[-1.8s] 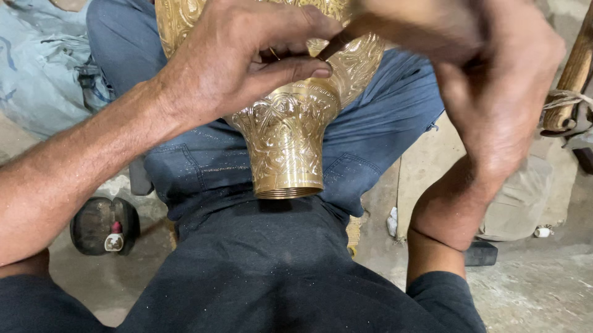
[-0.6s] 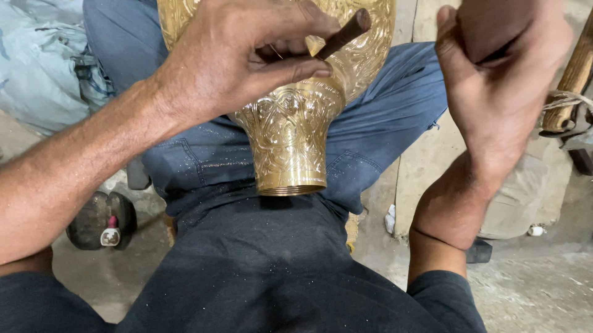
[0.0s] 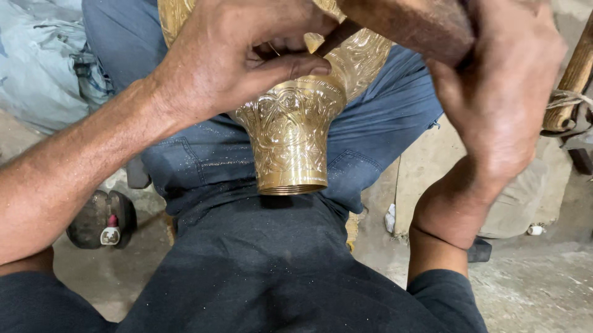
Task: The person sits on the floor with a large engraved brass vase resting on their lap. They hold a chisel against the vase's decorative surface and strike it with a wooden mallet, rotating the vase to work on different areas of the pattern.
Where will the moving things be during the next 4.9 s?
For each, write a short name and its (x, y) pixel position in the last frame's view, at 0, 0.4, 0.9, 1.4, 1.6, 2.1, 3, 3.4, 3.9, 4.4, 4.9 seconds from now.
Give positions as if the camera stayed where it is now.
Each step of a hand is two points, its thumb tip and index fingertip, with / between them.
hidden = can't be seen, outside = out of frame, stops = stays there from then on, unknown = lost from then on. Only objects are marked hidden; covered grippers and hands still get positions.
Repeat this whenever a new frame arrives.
dark metal chisel: (335, 38) (338, 34) (326, 36) (324, 36) (326, 34) (319, 40) (314, 34) (316, 26) (313, 27) (304, 31) (302, 39)
flat wooden mallet: (417, 26) (483, 25) (410, 25) (412, 22) (409, 22) (407, 24) (404, 19) (474, 18) (479, 13) (395, 14) (401, 11)
left hand: (319, 75)/(317, 36) (309, 71)/(317, 33) (305, 70)/(310, 32) (308, 69)/(307, 36) (303, 71)/(308, 34) (302, 69)/(306, 30) (294, 70)/(296, 34) (291, 67)/(294, 32) (288, 67)/(290, 35) (289, 64)/(287, 24) (290, 69)/(286, 35)
right hand: (458, 59)/(473, 23) (454, 57)/(469, 12) (446, 55)/(462, 13) (453, 56)/(469, 19) (450, 57)/(468, 13) (450, 55)/(468, 11) (457, 56)/(473, 8) (450, 51)/outside (446, 45)/outside (446, 37)/outside (441, 31)/outside

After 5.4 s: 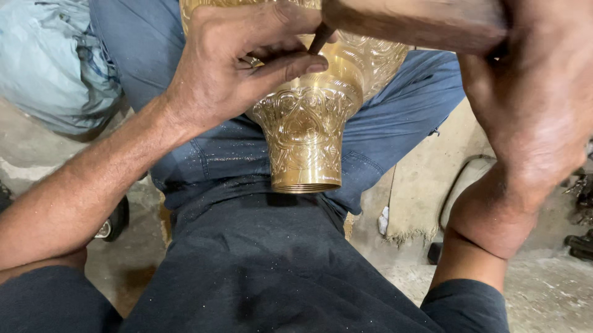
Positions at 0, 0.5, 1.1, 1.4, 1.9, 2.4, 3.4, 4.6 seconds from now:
dark metal chisel: (321, 38) (325, 27) (316, 39) (313, 40) (309, 43) (305, 39) (306, 34) (296, 31)
flat wooden mallet: (419, 23) (445, 21) (406, 25) (410, 24) (401, 26) (407, 25) (490, 23) (454, 17)
left hand: (308, 70)/(310, 29) (305, 64)/(307, 32) (309, 67)/(305, 32) (303, 69)/(306, 36) (301, 71)/(301, 37) (297, 67)/(295, 32) (295, 73)/(296, 38) (290, 69)/(285, 34)
right hand: (455, 42)/outside (452, 41)/outside (451, 41)/outside (449, 40)/outside (444, 41)/outside (441, 37)/outside (436, 37)/(443, 0) (442, 30)/outside

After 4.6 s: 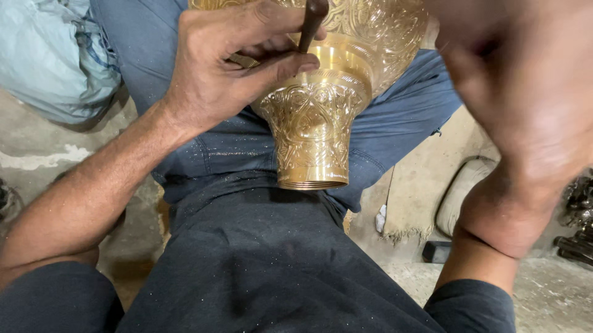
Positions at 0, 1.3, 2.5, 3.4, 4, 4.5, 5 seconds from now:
dark metal chisel: (310, 26) (294, 37) (280, 34) (277, 9) (276, 17) (276, 13) (273, 19)
flat wooden mallet: (473, 19) hidden hidden hidden hidden outside outside
left hand: (302, 65)/(300, 29) (299, 63)/(298, 32) (287, 63)/(281, 42) (287, 47)/(284, 13) (282, 51)/(275, 21) (284, 52)/(277, 22) (280, 57)/(271, 31)

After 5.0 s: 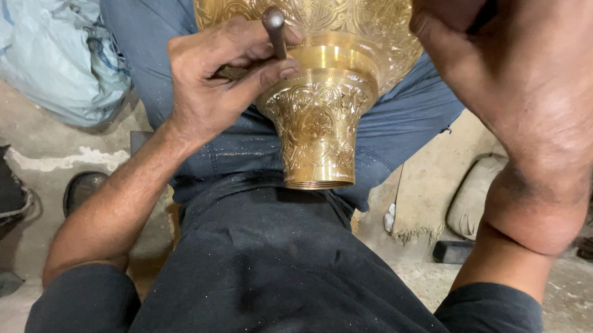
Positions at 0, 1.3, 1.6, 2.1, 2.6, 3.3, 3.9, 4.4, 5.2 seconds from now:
dark metal chisel: (276, 34) (267, 47) (265, 39) (268, 61) (261, 57) (257, 58) (254, 59) (244, 51) (247, 51)
flat wooden mallet: (459, 13) (346, 14) (340, 7) (327, 26) (317, 23) (303, 27) (308, 24) (415, 10) (290, 13)
left hand: (283, 69)/(275, 46) (281, 66)/(270, 44) (279, 62)/(269, 41) (278, 72)/(266, 53) (267, 64)/(258, 56) (271, 73)/(257, 57) (269, 68)/(264, 56) (263, 71)/(252, 57) (267, 65)/(244, 61)
right hand: (458, 34)/(466, 17) (469, 31)/(474, 17) (471, 33)/(477, 6) (452, 23)/outside (449, 37)/(464, 15) (443, 43)/(456, 19) (448, 44)/(459, 17) (443, 31)/(448, 13) (445, 35)/(457, 11)

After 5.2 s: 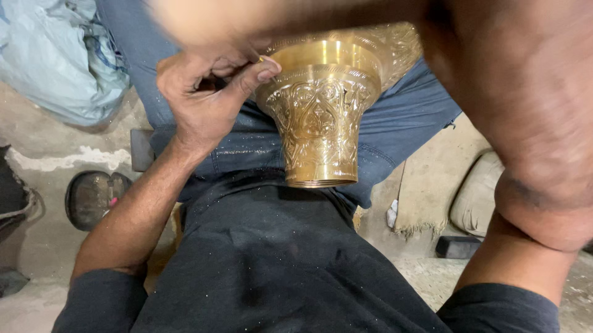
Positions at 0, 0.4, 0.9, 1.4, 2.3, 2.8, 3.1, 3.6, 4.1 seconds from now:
large engraved brass vase: (318, 57) (318, 57) (318, 57) (318, 57) (349, 11) outside (340, 15) (328, 60) (328, 60)
dark metal chisel: (248, 52) (238, 58) (183, 59) (127, 60) (279, 160) (188, 66) (262, 93) (270, 28) (357, 7)
flat wooden mallet: (292, 17) (279, 21) (290, 19) (505, 29) (426, 141) (398, 181) (398, 181) (398, 181) (364, 219)
left hand: (268, 66)/(246, 62) (260, 75)/(253, 69) (256, 74)/(245, 60) (157, 65)/(140, 43) (280, 168)/(289, 138) (229, 93)/(243, 45) (280, 115)/(299, 84) (287, 60)/(293, 37) (350, 45)/(356, 13)
right hand: (447, 38)/(460, 14) (447, 46)/(460, 24) (431, 31)/outside (453, 61)/(548, 10) (325, 154)/(313, 136) (279, 151)/(343, 142) (274, 167)/(327, 152) (375, 189)/(384, 157) (365, 226)/(363, 216)

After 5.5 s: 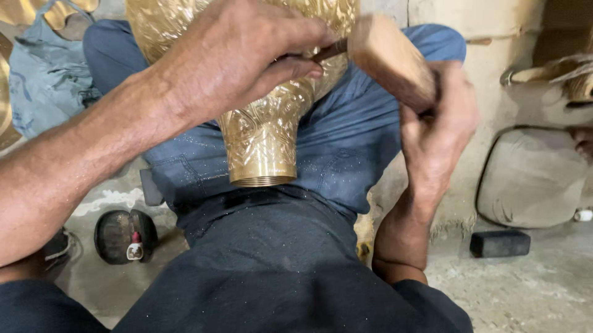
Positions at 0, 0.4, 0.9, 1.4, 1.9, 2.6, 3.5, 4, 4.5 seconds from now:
dark metal chisel: (329, 52) (329, 49) (333, 45) (331, 49) (326, 47) (320, 49) (323, 42) (319, 46) (317, 42)
flat wooden mallet: (394, 63) (391, 52) (462, 42) (499, 44) (488, 38) (388, 49) (425, 58) (489, 39) (460, 37)
left hand: (318, 82)/(329, 48) (318, 76)/(321, 43) (315, 79)/(319, 46) (312, 82)/(319, 43) (307, 81)/(313, 41) (307, 80)/(315, 39) (308, 77)/(310, 40) (299, 81)/(306, 40) (302, 78)/(298, 44)
right hand: (401, 87)/(425, 79) (402, 76)/(432, 55) (404, 74)/(429, 69) (416, 63)/(450, 57) (417, 69)/(444, 63) (408, 81)/(439, 51) (410, 67)/(439, 58) (425, 52)/(451, 54) (418, 69)/(461, 37)

